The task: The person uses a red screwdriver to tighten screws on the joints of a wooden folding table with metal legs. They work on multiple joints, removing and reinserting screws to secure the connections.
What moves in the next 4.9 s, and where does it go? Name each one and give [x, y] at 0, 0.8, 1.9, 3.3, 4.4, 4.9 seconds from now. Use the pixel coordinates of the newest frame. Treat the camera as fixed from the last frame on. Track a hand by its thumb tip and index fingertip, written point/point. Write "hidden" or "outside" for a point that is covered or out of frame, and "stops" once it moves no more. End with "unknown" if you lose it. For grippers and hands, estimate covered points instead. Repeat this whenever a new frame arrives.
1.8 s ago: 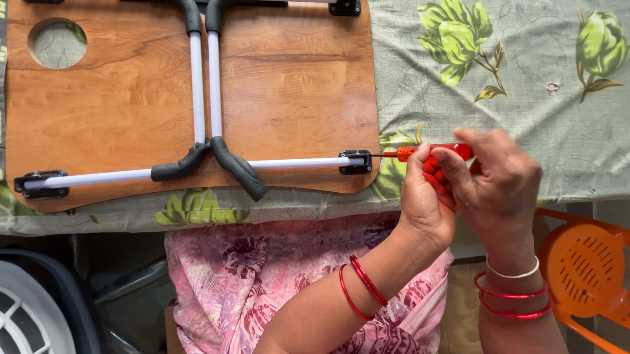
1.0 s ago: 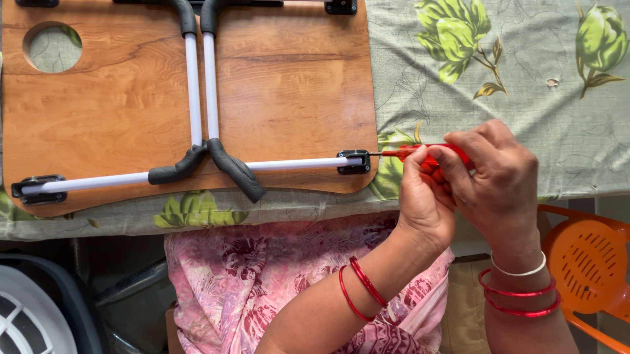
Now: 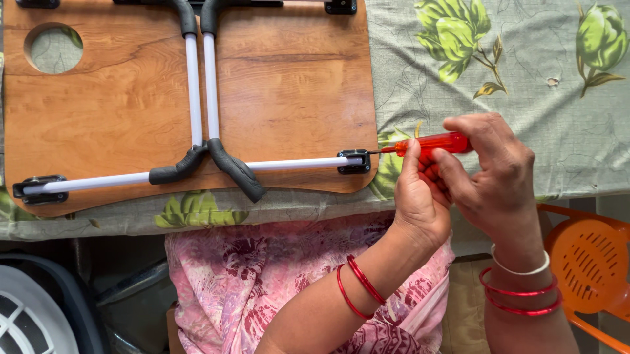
red screwdriver: [423, 147] [429, 154] [329, 168] [330, 169] [433, 165] [425, 161]
left hand: [408, 145]/[434, 149] [418, 145]/[438, 158] [339, 168]/[338, 183] [341, 173]/[338, 183] [435, 211]/[430, 208] [429, 222]/[407, 170]
right hand: [436, 150]/[451, 125] [440, 148]/[455, 142] [366, 160]/[359, 154] [369, 169]/[365, 162] [452, 171]/[459, 164] [437, 155]/[445, 152]

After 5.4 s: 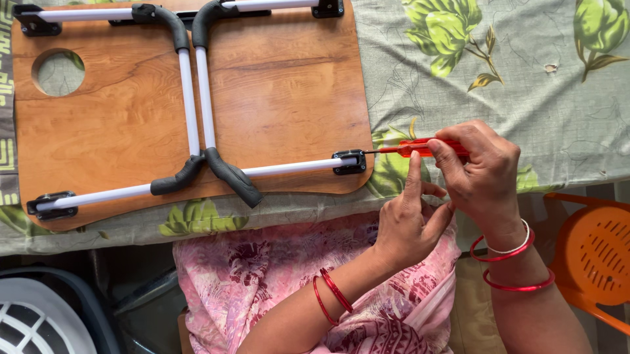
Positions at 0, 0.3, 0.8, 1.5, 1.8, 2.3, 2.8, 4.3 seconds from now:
red screwdriver: [418, 148] [418, 149] [399, 147] [394, 133] [395, 134] [392, 122] [397, 128] [396, 125]
left hand: [451, 209]/[410, 151] [449, 209]/[408, 152] [440, 204]/[423, 166] [397, 143]/[400, 116] [399, 147]/[397, 126] [395, 138]/[388, 121] [396, 144]/[395, 125] [393, 141]/[397, 120]
right hand: [432, 139]/[438, 137] [430, 140]/[437, 137] [408, 143]/[412, 129] [395, 143]/[396, 119] [387, 136]/[406, 119] [388, 132]/[400, 110] [386, 135]/[398, 116] [408, 132]/[405, 111]

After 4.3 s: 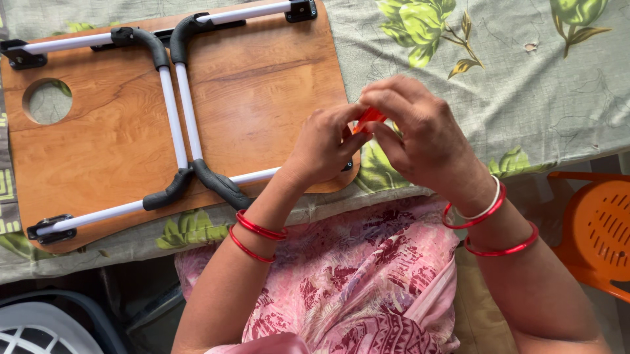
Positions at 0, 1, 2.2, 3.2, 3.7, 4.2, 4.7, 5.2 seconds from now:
red screwdriver: [367, 118] [368, 122] [264, 121] [255, 149] stops
left hand: [371, 135]/[372, 113] [373, 135]/[365, 120] [278, 117]/[277, 117] [251, 143]/[255, 146] [254, 144]/[258, 148] [250, 145]/[256, 147] [254, 149]/[258, 149] [254, 150]/[258, 150]
right hand: [373, 123]/[366, 103] [368, 126]/[368, 101] [350, 152]/[351, 149] [348, 156]/[349, 153] [347, 155]/[351, 153] [348, 155]/[354, 152] [353, 156]/[351, 149] [348, 153]/[355, 151]

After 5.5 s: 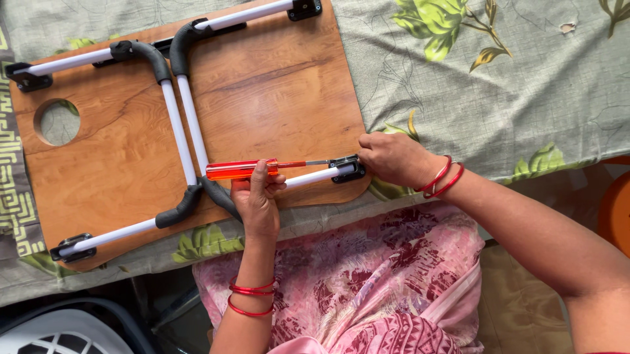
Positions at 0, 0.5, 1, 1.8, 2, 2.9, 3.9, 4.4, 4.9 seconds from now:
red screwdriver: [263, 168] [264, 167] [266, 168] [379, 149] [385, 135] [389, 138] [381, 140] [378, 135] [373, 139]
left hand: [259, 164]/[263, 164] [261, 164]/[265, 163] [262, 165]/[267, 164] [384, 151]/[388, 121] [386, 150]/[389, 124] [392, 153]/[392, 126] [383, 157]/[387, 117] [384, 144]/[384, 116] [380, 150]/[380, 134]
right hand: [366, 163]/[372, 162] [365, 162]/[367, 156] [369, 164]/[373, 159] [384, 146]/[407, 94] [377, 153]/[390, 109] [380, 145]/[393, 117] [375, 146]/[383, 117] [384, 136]/[379, 108] [376, 137]/[372, 115]

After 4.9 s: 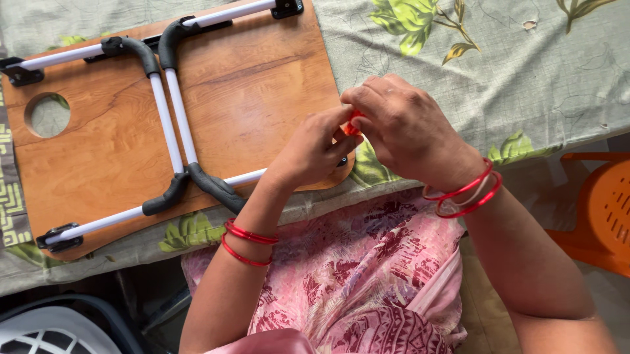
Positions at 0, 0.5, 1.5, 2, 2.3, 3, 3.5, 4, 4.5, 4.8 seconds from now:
red screwdriver: [353, 123] [359, 126] [354, 128] [355, 134] [359, 125] [372, 105] [287, 143] [292, 146] stops
left hand: [362, 136]/[361, 121] [370, 132]/[361, 119] [359, 134]/[357, 126] [369, 138]/[352, 125] [363, 135]/[359, 123] [369, 133]/[364, 122] [288, 130]/[292, 138] [295, 135]/[297, 140] stops
right hand: [354, 119]/[350, 98] [370, 65]/[362, 61] [340, 69]/[329, 71] [334, 76]/[332, 69] [338, 68]/[332, 69] [398, 35]/[374, 48] [343, 151]/[350, 151] [349, 154]/[351, 150] stops

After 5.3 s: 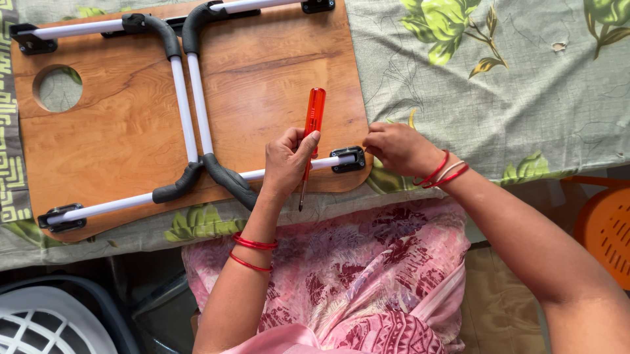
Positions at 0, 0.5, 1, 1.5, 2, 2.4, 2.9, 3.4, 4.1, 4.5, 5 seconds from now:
red screwdriver: [311, 144] [312, 142] [313, 137] [306, 138] [286, 133] [403, 151] [414, 143] [409, 143] [407, 144] [398, 142] [383, 135]
small dark screw: [365, 149] [395, 129] [437, 85] [441, 89] stops
left hand: [317, 133]/[316, 138] [317, 132]/[317, 137] [318, 131]/[317, 136] [306, 132]/[310, 134] [299, 144]/[301, 139] [395, 168]/[395, 140] [408, 159]/[415, 129] [397, 160]/[403, 135] [399, 160]/[406, 131] [392, 157]/[393, 132] [390, 148]/[390, 122]
right hand: [368, 151]/[370, 148] [398, 129]/[396, 128] [440, 85]/[441, 81] [383, 162]/[389, 144] [362, 185]/[371, 149] [421, 168]/[432, 116] [407, 143]/[419, 111] [398, 143]/[409, 113] [397, 146]/[407, 115] [395, 142]/[396, 107] [375, 134]/[395, 97]

